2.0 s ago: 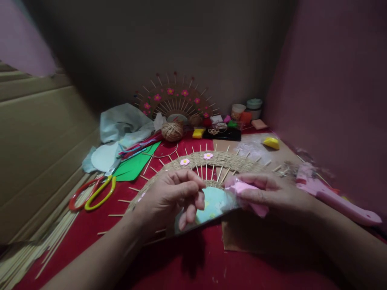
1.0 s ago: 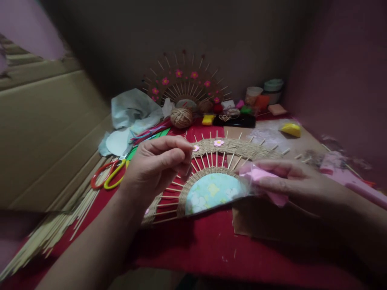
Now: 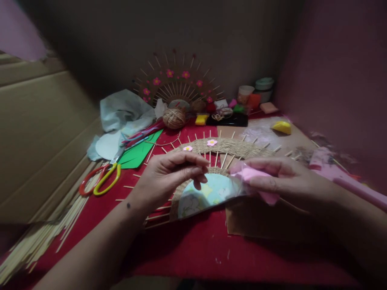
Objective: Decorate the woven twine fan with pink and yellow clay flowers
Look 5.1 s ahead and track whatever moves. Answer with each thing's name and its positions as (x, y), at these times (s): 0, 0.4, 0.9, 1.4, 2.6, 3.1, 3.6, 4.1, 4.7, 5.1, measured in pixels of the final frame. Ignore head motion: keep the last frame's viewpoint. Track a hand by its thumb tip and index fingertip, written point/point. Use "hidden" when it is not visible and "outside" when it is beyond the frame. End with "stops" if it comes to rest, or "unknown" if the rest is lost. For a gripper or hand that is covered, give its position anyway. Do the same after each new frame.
pink clay in plastic wrapper: (256, 180) (257, 180) (257, 179) (257, 180) (256, 180) (249, 190) (247, 191) (246, 200) (251, 187) (252, 183)
small pink clay ball: hidden hidden hidden hidden hidden hidden hidden hidden (210, 179) (205, 169)
left hand: (204, 171)/(208, 167) (208, 180)/(211, 178) (212, 183)/(216, 183) (209, 188)/(216, 186) (211, 184)/(218, 180) (217, 190)/(227, 186) (225, 197)/(232, 181) (226, 198)/(227, 199) (212, 180)/(207, 183) (209, 171)/(209, 159)
right hand: (243, 182)/(252, 192) (244, 181)/(240, 187) (242, 183)/(242, 187) (242, 178)/(233, 183) (242, 182)/(228, 181) (236, 191)/(245, 202) (234, 193)/(237, 203) (232, 205)/(239, 216) (236, 187)/(250, 200) (237, 182)/(249, 197)

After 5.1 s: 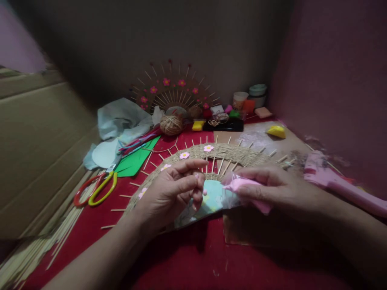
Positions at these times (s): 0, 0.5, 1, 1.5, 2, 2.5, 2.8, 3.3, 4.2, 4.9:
pink clay in plastic wrapper: (247, 191) (248, 191) (247, 192) (247, 191) (243, 195) (241, 200) (242, 196) (246, 193) (258, 178) (257, 178)
small pink clay ball: (200, 177) (202, 182) (203, 187) (202, 185) (203, 185) (203, 186) (204, 187) (200, 183) (193, 178) (196, 181)
left hand: (204, 179)/(205, 167) (204, 177)/(204, 177) (209, 192)/(206, 188) (208, 188)/(210, 188) (216, 201)/(224, 194) (215, 204)/(219, 209) (201, 183)/(203, 187) (199, 179)/(202, 185) (198, 176)/(198, 183) (202, 181)/(203, 183)
right hand: (232, 190)/(245, 205) (232, 192)/(238, 201) (232, 191)/(235, 201) (232, 192)/(241, 203) (230, 196)/(235, 206) (228, 204)/(229, 210) (229, 197)/(231, 205) (230, 193)/(241, 205) (242, 170)/(257, 188) (241, 171)/(255, 188)

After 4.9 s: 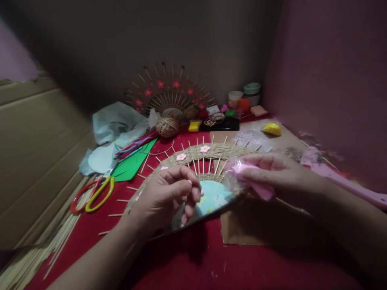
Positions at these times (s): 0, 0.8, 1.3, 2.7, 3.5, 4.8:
pink clay in plastic wrapper: (251, 177) (250, 178) (249, 178) (240, 194) (241, 205) (270, 156)
small pink clay ball: (190, 183) (192, 184) hidden hidden hidden (209, 197)
left hand: (196, 183)/(197, 184) (200, 190)/(199, 183) (211, 194)/(212, 189) (210, 195)/(221, 193) (219, 205)/(217, 212) (183, 167)/(188, 177)
right hand: (235, 170)/(250, 187) (235, 172)/(248, 188) (234, 176)/(248, 188) (228, 198)/(237, 206) (224, 212)/(239, 222) (259, 147)/(258, 157)

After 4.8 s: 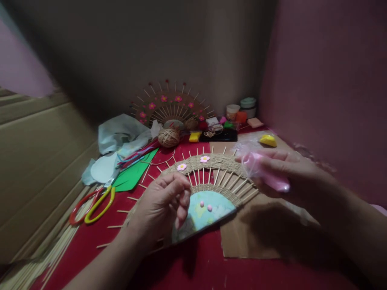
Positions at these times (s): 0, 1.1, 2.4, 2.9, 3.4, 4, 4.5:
pink clay in plastic wrapper: (264, 168) (276, 159) (276, 162) (268, 166) (256, 186) (227, 209) (222, 212)
left hand: (185, 178)/(189, 188) (189, 190)/(195, 193) (187, 209)/(193, 206) (194, 215)/(201, 211) (188, 208)/(192, 207) (195, 214)/(208, 205) (202, 217)/(212, 205)
right hand: (254, 160)/(253, 169) (270, 146)/(250, 150) (271, 151)/(264, 154) (264, 154)/(252, 156) (243, 176)/(233, 181) (216, 205)/(214, 219) (209, 209)/(214, 228)

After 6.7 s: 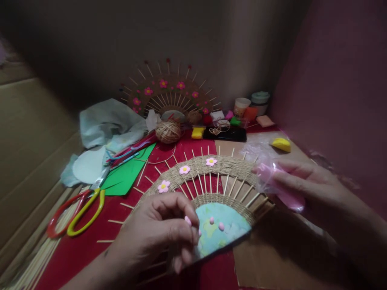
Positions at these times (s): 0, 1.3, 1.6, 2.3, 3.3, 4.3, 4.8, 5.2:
pink clay in plastic wrapper: (281, 185) (322, 164) (316, 166) (311, 180) (282, 227) (279, 240) (274, 214) (285, 200)
small pink clay ball: (188, 221) (177, 194) (217, 209) hidden hidden hidden hidden (212, 233)
small pink clay ball: hidden hidden hidden hidden hidden hidden (222, 202) (212, 202)
left hand: (196, 228)/(194, 224) (183, 193)/(182, 194) (220, 212)/(224, 211) (212, 232)/(216, 234) (232, 226)/(246, 215) (239, 233)/(240, 245) (226, 205)/(236, 196) (215, 212)/(214, 204)
right hand: (265, 170)/(268, 188) (319, 147)/(299, 149) (309, 151)/(293, 151) (299, 164)/(294, 170) (259, 216)/(265, 234) (252, 236)/(253, 243) (249, 201)/(266, 217) (262, 185)/(269, 200)

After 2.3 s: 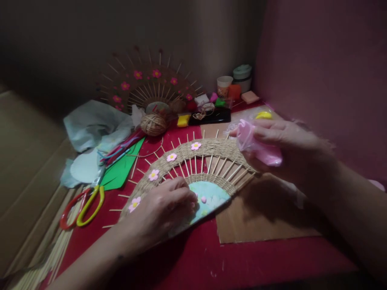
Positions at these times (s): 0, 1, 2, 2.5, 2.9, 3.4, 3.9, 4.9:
pink clay in plastic wrapper: (257, 143) (229, 188) (227, 199) (230, 179) (238, 166) (239, 185) (239, 222) (236, 224)
small pink clay ball: hidden hidden hidden (186, 177) (179, 179) (170, 180) (162, 182) (167, 177)
left hand: (192, 206)/(197, 207) (199, 196)/(209, 185) (204, 201)/(205, 210) (191, 180)/(199, 170) (175, 185)/(174, 179) (169, 180)/(173, 176) (175, 185)/(167, 186) (172, 178)/(180, 171)
right hand: (250, 131)/(250, 138) (217, 183)/(228, 198) (211, 201)/(217, 207) (214, 173)/(232, 185) (224, 157)/(233, 170) (221, 173)/(227, 185) (248, 222)/(249, 229) (240, 211)/(242, 220)

